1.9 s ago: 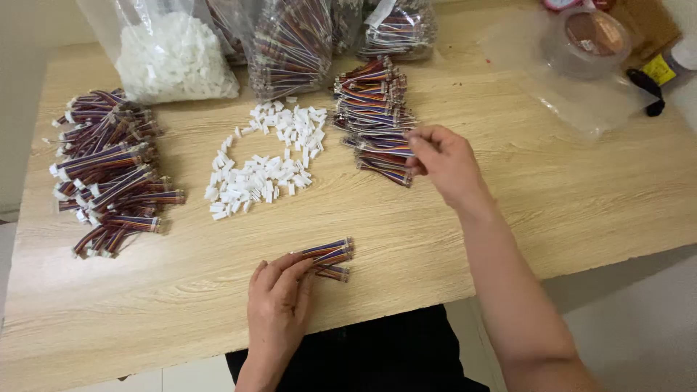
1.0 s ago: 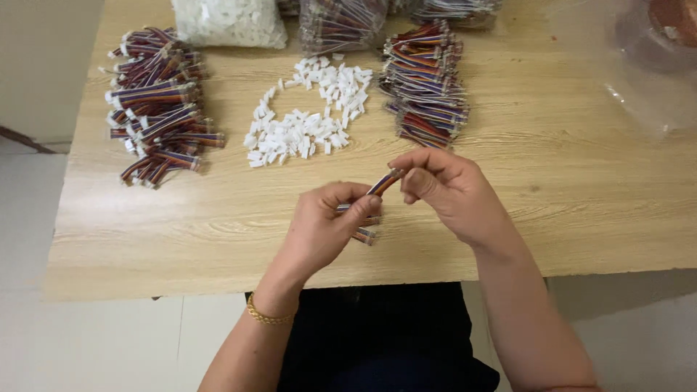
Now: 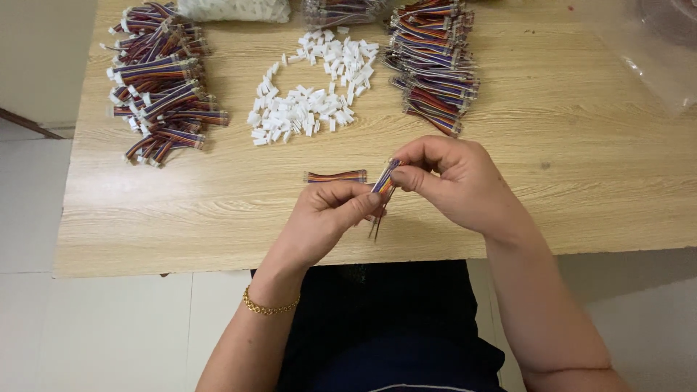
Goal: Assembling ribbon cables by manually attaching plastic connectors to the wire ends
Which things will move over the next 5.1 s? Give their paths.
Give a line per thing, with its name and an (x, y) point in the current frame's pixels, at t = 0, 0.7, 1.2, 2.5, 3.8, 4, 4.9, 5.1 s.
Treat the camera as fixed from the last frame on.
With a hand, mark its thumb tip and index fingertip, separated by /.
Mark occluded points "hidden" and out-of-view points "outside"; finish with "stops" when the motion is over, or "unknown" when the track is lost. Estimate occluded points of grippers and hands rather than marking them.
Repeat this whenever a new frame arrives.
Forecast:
multicolored ribbon cable: (381, 189) (372, 193) (363, 187) (365, 170) (363, 193) stops
white plastic connector: hidden hidden hidden (331, 165) (339, 192) (340, 193) (345, 191) (346, 191)
left hand: (382, 197)/(389, 198) (371, 196)/(373, 201) (366, 189)/(361, 197) (322, 162)/(335, 151) (331, 188)/(345, 175) (333, 188)/(346, 174) (339, 186)/(350, 174) (343, 189)/(354, 174)
right hand: (394, 173)/(393, 165) (376, 190)/(375, 184) (369, 190)/(374, 192) (368, 172)/(367, 178) (368, 197)/(368, 204) (369, 194)/(368, 202) (369, 193)/(370, 203) (370, 190)/(375, 198)

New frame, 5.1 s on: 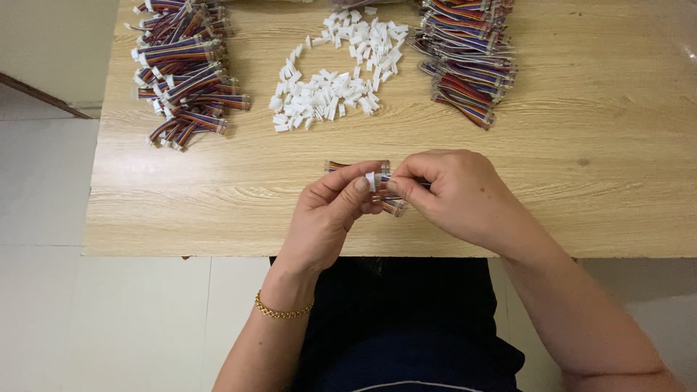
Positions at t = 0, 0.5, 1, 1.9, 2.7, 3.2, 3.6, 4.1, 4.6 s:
multicolored ribbon cable: (392, 182) (388, 183) (387, 183) (388, 178) (384, 180) (382, 184) (381, 167) (406, 159) (409, 166)
white plastic connector: (370, 182) (369, 186) (370, 184) (375, 178) (372, 181) (370, 184) (371, 166) (366, 147) (369, 152)
left hand: (367, 180)/(378, 164) (369, 184)/(376, 172) (371, 182)/(378, 173) (377, 178)/(380, 168) (373, 181)/(378, 171) (375, 185)/(378, 176) (372, 168)/(376, 160) (366, 168)/(373, 162) (375, 165)/(379, 163)
right hand: (397, 183)/(401, 191) (396, 184)/(402, 194) (397, 182)/(405, 195) (394, 174)/(403, 185) (389, 178)/(402, 189) (387, 182)/(397, 190) (390, 169)/(393, 175) (417, 165)/(417, 172) (419, 173)/(422, 183)

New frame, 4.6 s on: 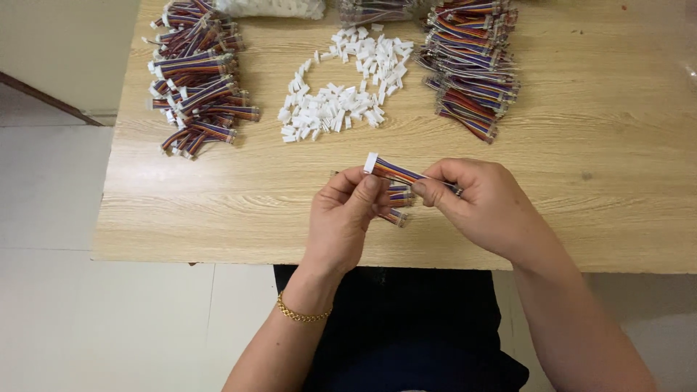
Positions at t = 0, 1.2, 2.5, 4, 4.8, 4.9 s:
multicolored ribbon cable: (409, 177) (433, 152) (413, 63) outside (390, 0) (390, 7)
white plastic connector: (371, 163) (393, 137) (383, 59) (369, 20) stops
left hand: (377, 177)/(381, 175) (390, 161)/(399, 153) (373, 68)/(380, 59) (359, 23)/(372, 16) (366, 26)/(371, 15) (368, 34)/(371, 21)
right hand: (419, 185)/(422, 195) (410, 156)/(408, 154) (398, 74)/(409, 86) (395, 14)/(408, 28) (393, 16)/(404, 31) (393, 21)/(402, 33)

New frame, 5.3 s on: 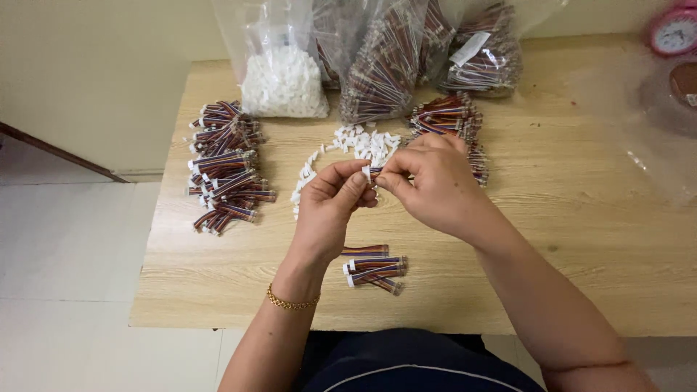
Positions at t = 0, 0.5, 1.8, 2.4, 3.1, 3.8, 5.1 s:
multicolored ribbon cable: (378, 172) (379, 173) (371, 249) (375, 255) stops
multicolored ribbon cable: (363, 250) (363, 250) (375, 226) (396, 190) (386, 185) (397, 192) (411, 223)
white plastic connector: (366, 173) (370, 172) (340, 254) (341, 252) (342, 250) (342, 250) hidden
left hand: (360, 174)/(365, 163) (366, 176)/(370, 167) (339, 256)/(341, 251) (388, 187)/(387, 179) (389, 179)/(393, 181) (378, 198)/(381, 202) (365, 205)/(369, 203)
right hand: (382, 176)/(389, 182) (380, 177)/(389, 185) (388, 229)/(393, 225) (407, 164)/(403, 167) (398, 164)/(397, 147) (420, 180)/(412, 169) (415, 231)/(412, 233)

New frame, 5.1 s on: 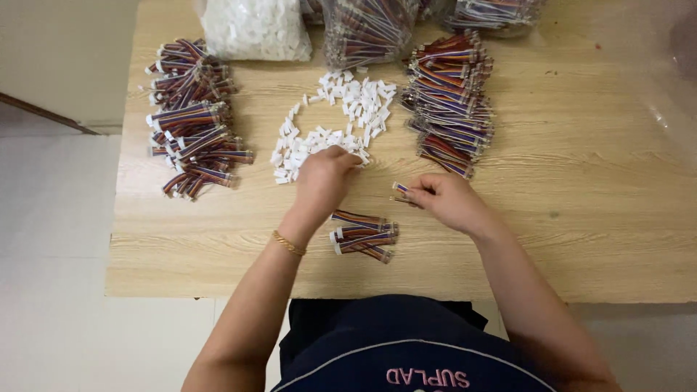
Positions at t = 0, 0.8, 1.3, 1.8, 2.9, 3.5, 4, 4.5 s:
multicolored ribbon cable: (406, 193) (397, 170) (392, 174) (389, 174) (389, 167) (392, 168) stops
left hand: (354, 167)/(359, 165) (366, 154)/(371, 145) (356, 159)/(370, 149) (355, 160)/(370, 151) (359, 158)/(368, 150) (360, 158)/(373, 150) stops
right hand: (409, 197)/(406, 200) (399, 172)/(399, 176) (399, 180)/(403, 192) (394, 181)/(399, 190) (395, 174)/(395, 179) (396, 174)/(393, 180) (400, 169)/(400, 176) (400, 173)/(397, 174)

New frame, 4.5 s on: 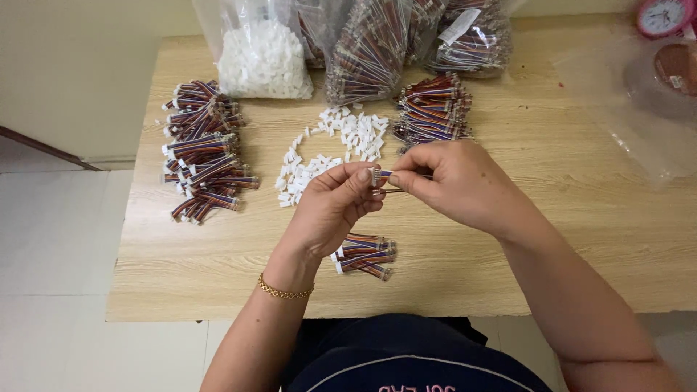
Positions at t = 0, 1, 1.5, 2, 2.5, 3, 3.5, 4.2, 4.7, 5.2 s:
left hand: (365, 173)/(374, 170) (369, 171)/(376, 166) (374, 172)/(380, 166) (376, 173)/(380, 169) (375, 171)/(380, 165) (378, 168)/(381, 163) (377, 166)/(383, 160) (371, 170)/(375, 161) stops
right hand: (398, 182)/(395, 184) (396, 175)/(400, 179) (399, 178)/(405, 179) (400, 173)/(409, 179) (403, 173)/(407, 182) (401, 173)/(397, 173) (395, 171)/(402, 169) (392, 170)/(397, 180) (386, 175)/(387, 179) (385, 173)/(397, 178)

